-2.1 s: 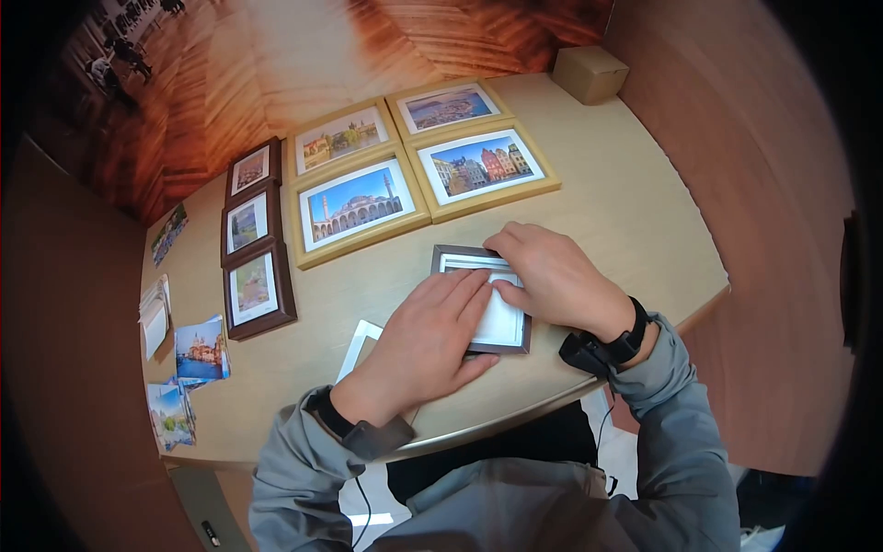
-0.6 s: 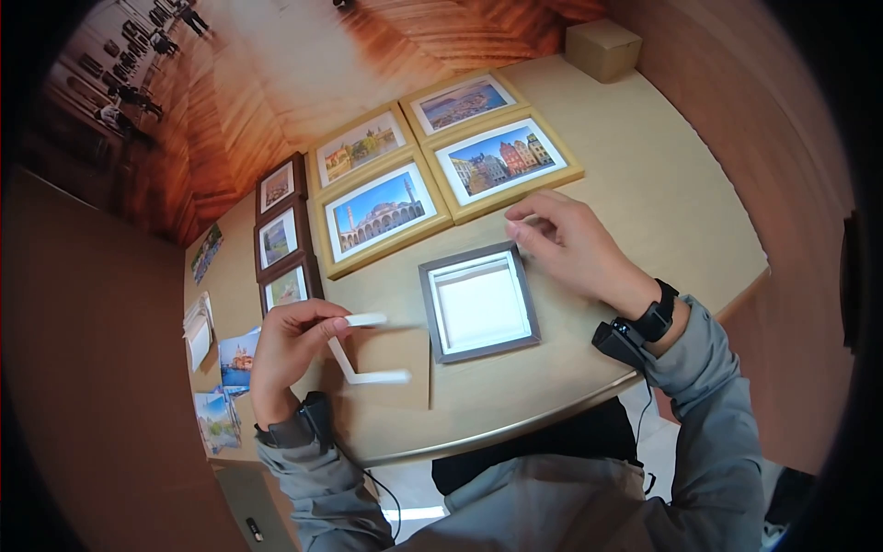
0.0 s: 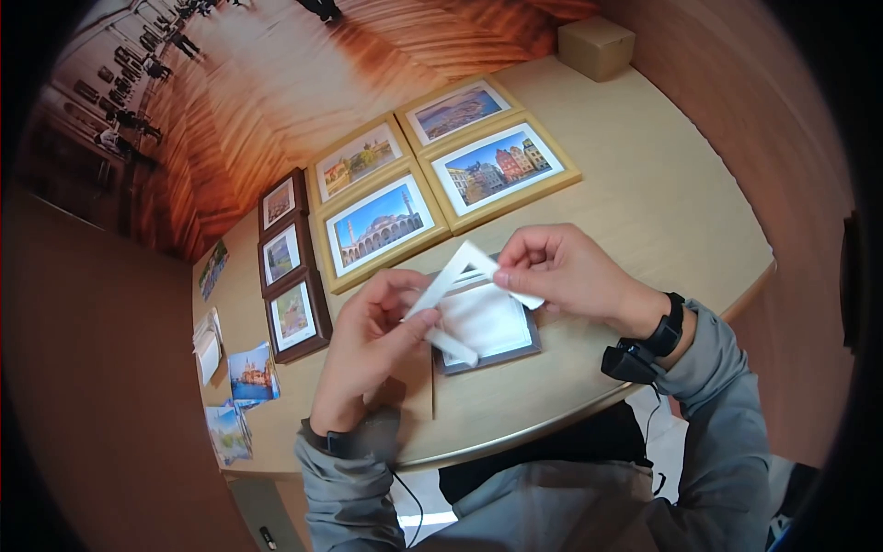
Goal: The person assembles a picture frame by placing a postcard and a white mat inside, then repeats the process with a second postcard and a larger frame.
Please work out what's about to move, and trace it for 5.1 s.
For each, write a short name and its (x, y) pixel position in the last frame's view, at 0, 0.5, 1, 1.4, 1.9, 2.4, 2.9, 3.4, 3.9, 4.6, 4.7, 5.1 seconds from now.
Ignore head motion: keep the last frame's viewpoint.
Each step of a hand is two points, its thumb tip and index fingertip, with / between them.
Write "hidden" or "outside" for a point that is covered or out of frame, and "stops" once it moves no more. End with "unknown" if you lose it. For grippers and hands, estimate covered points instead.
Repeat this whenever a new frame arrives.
brown cardboard backing board: (413, 382) (413, 382) (413, 382) (413, 382) (399, 371) (378, 347) (444, 357) (453, 341) (477, 282) (472, 307) stops
left hand: (435, 312)/(428, 285) (421, 287)/(419, 283) (435, 290)/(426, 275) (432, 290)/(422, 274) (411, 403)/(399, 340) (375, 350)/(373, 345) (409, 352)/(410, 354) (425, 339)/(426, 348) (394, 317)/(407, 310) (473, 383)/(443, 273) (469, 381)/(443, 273) (467, 374)/(446, 292)
right hand: (497, 277)/(500, 280) (501, 282)/(522, 302) (505, 286)/(527, 301) (507, 280)/(537, 292) (505, 266)/(537, 285) (502, 258)/(532, 280) (484, 343)/(488, 309) (476, 335)/(474, 312) (511, 242)/(502, 245) (488, 280)/(486, 254) (489, 272)/(487, 245) (496, 271)/(499, 251)

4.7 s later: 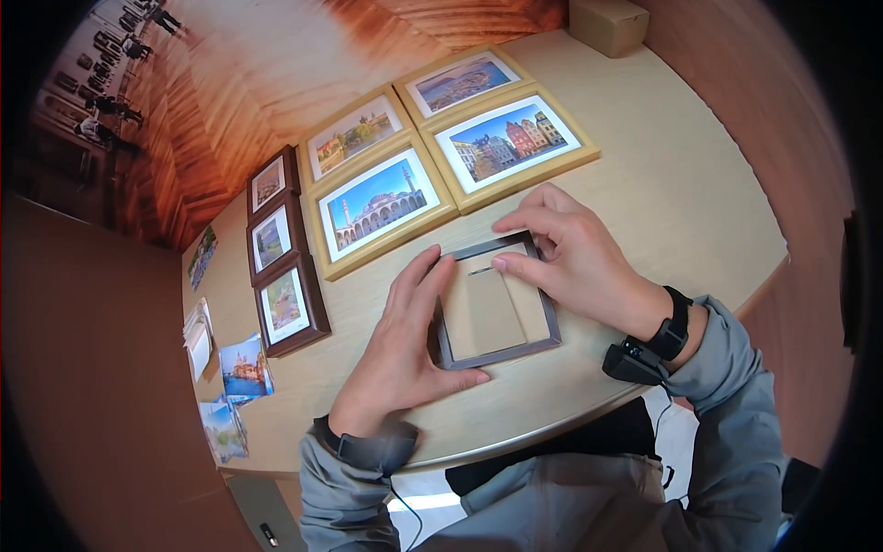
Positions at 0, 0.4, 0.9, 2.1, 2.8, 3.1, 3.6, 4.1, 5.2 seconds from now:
small dark brown picture frame: (495, 299) (491, 301) (406, 265) (396, 395) (338, 420) (335, 419) (332, 407) (307, 393) (308, 388)
left hand: (481, 378)/(451, 258) (478, 370)/(455, 279) (338, 343)/(414, 238) (358, 397)/(363, 364) (377, 456)/(305, 424) (372, 452)/(303, 423) (369, 439)/(297, 421) (339, 421)/(276, 406) (252, 416)/(225, 409)
right hand: (504, 257)/(503, 226) (512, 255)/(514, 233) (511, 211)/(489, 204) (422, 352)/(420, 345) (348, 372)/(358, 362) (343, 372)/(356, 358) (342, 357)/(352, 343) (341, 374)/(340, 352) (415, 355)/(414, 346)

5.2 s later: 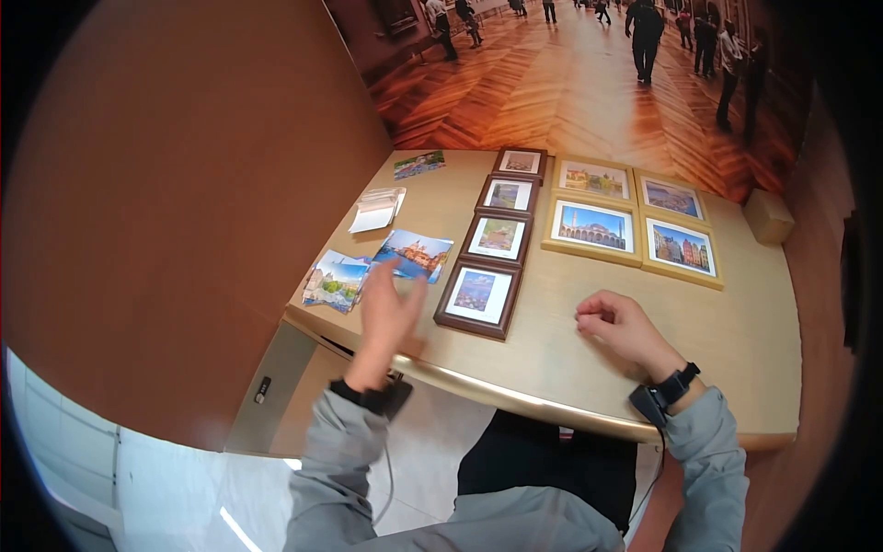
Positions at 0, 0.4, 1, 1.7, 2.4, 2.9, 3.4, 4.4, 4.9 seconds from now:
stack of small white art cards: (377, 210) (388, 203) (379, 219) (433, 193) (437, 203) (432, 203) (422, 195) (429, 192) (435, 192)
left hand: (420, 280)/(396, 260) (388, 200)/(370, 198) (369, 219)/(373, 197) (423, 194)/(423, 186) (434, 226)/(433, 195) (442, 225)/(425, 189) (421, 221)/(400, 176) (432, 189)/(413, 171) (621, 233)/(626, 231)
right hand: (581, 319)/(579, 316) (586, 318)/(586, 322) (585, 314)/(586, 319) (584, 315)/(585, 321) (586, 314)/(584, 318) (585, 315)/(584, 321) (585, 314)/(584, 320) (587, 310)/(586, 312) (676, 277)/(674, 274)

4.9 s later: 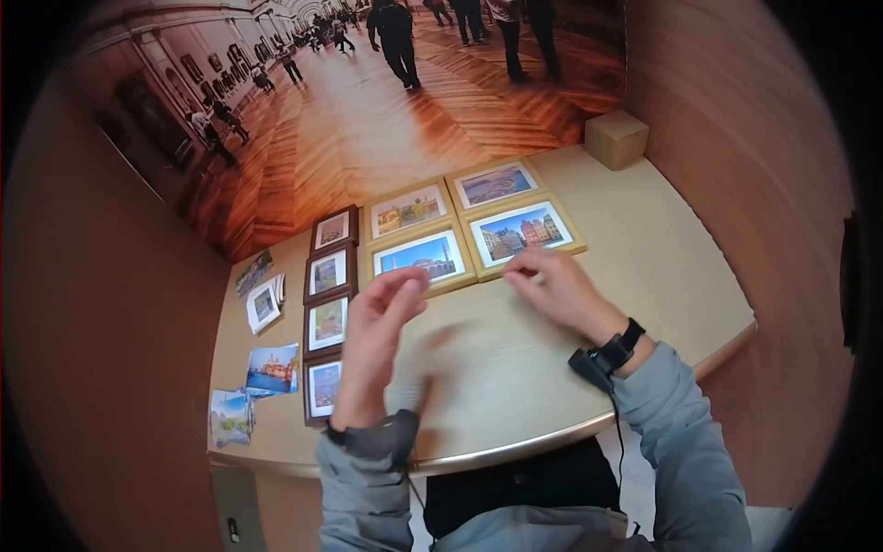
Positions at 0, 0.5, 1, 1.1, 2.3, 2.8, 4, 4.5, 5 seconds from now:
yellow frame with colorful townhouses picture: (521, 233) (520, 233) (520, 233) (520, 232) (615, 204) (600, 196) (575, 174) stops
yellow frame with mosque picture: (418, 262) (418, 262) (418, 262) (419, 264) hidden (448, 274) (567, 280) (680, 245) (676, 225)
left hand: (411, 282)/(421, 272) (455, 288)/(459, 290) (460, 297)/(448, 266) (467, 305)/(450, 268) unknown
right hand: (510, 278)/(509, 275) (546, 268)/(543, 256) (546, 268)/(543, 255) (546, 268)/(543, 255) (610, 230)/(615, 228) (618, 241)/(620, 229) (600, 273)/(597, 248) (694, 277)/(710, 279) (685, 245)/(702, 250)

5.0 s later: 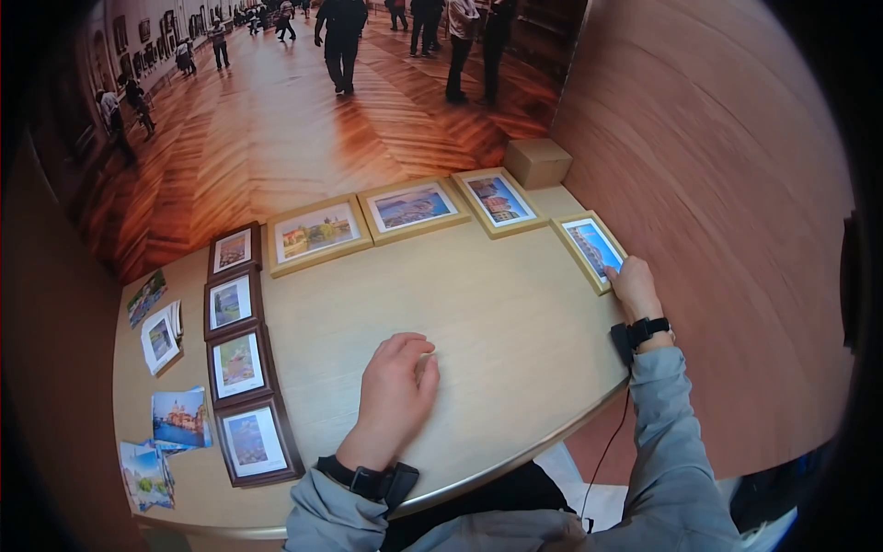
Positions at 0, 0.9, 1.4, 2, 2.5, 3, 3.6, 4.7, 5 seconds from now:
yellow frame with mosque picture: (595, 250) (573, 221) stops
yellow frame with coastal city picture: (413, 207) (413, 207) (420, 219) (442, 265) (520, 294) (553, 267) stops
yellow wooden picture frame: (317, 232) (317, 232) (317, 232) (317, 232) (317, 232) (317, 232) (317, 232) (377, 296) (384, 318)
riverside postcard with white mat: (317, 232) (317, 232) (317, 232) (317, 232) (317, 232) (317, 232) (317, 232) (377, 296) (384, 318)
left hand: (431, 360)/(429, 350) (432, 362)/(430, 353) (435, 363)/(431, 352) (433, 361)/(432, 351) (434, 360)/(433, 353) (434, 362)/(434, 356) (430, 356)/(429, 353) (370, 326)/(375, 326) (321, 321)/(318, 315)
right hand: (605, 269)/(621, 273) (464, 256)/(464, 235) (435, 257)/(433, 239) (467, 306)/(459, 289) (524, 337)/(531, 333) (533, 292)/(543, 293) (500, 281)/(509, 280) (434, 339)/(425, 327) (439, 351)/(433, 342)

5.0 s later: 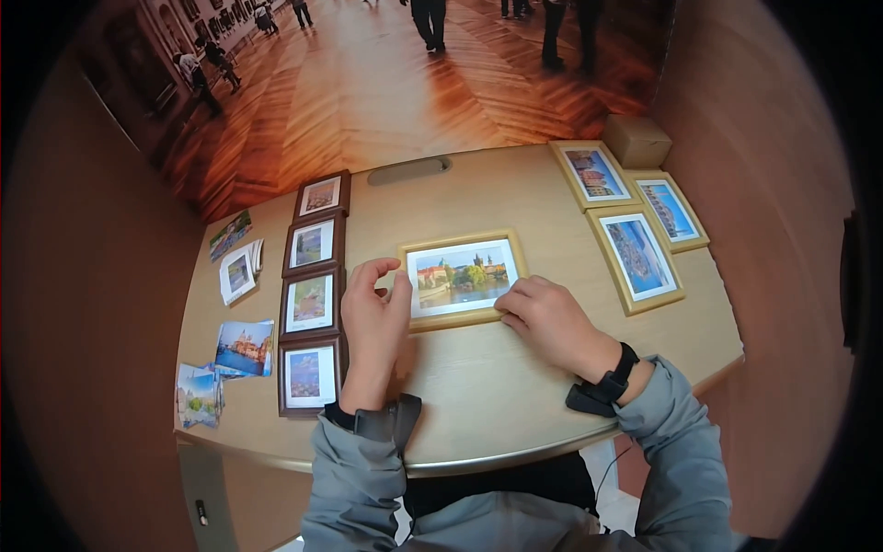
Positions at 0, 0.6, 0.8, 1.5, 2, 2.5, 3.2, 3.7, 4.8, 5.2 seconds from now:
yellow wooden picture frame: (462, 277) (464, 329) (462, 326) (439, 237) (448, 258) (445, 261) (442, 263) (444, 262) (450, 298) (454, 301)
riverside postcard with white mat: (462, 277) (464, 332) (472, 350) (472, 350) (472, 350) (472, 350) (469, 359) (462, 370) (542, 261) (541, 268)
left hand: (396, 272)/(394, 266) (413, 296)/(401, 289) (400, 275)/(404, 295) (396, 278)/(388, 282) (400, 287)/(391, 295) (402, 292)/(383, 287) (414, 302)/(392, 284) (423, 304)/(398, 284) (435, 357)/(413, 345) (435, 361)/(413, 346)
right hand: (509, 320)/(505, 310) (525, 367)/(517, 353) (540, 339)/(536, 322) (510, 231)/(504, 213) (507, 250)/(506, 237) (509, 274)/(503, 254) (509, 355)/(516, 308) (501, 376)/(511, 329) (572, 274)/(595, 262) (601, 241)/(606, 244)

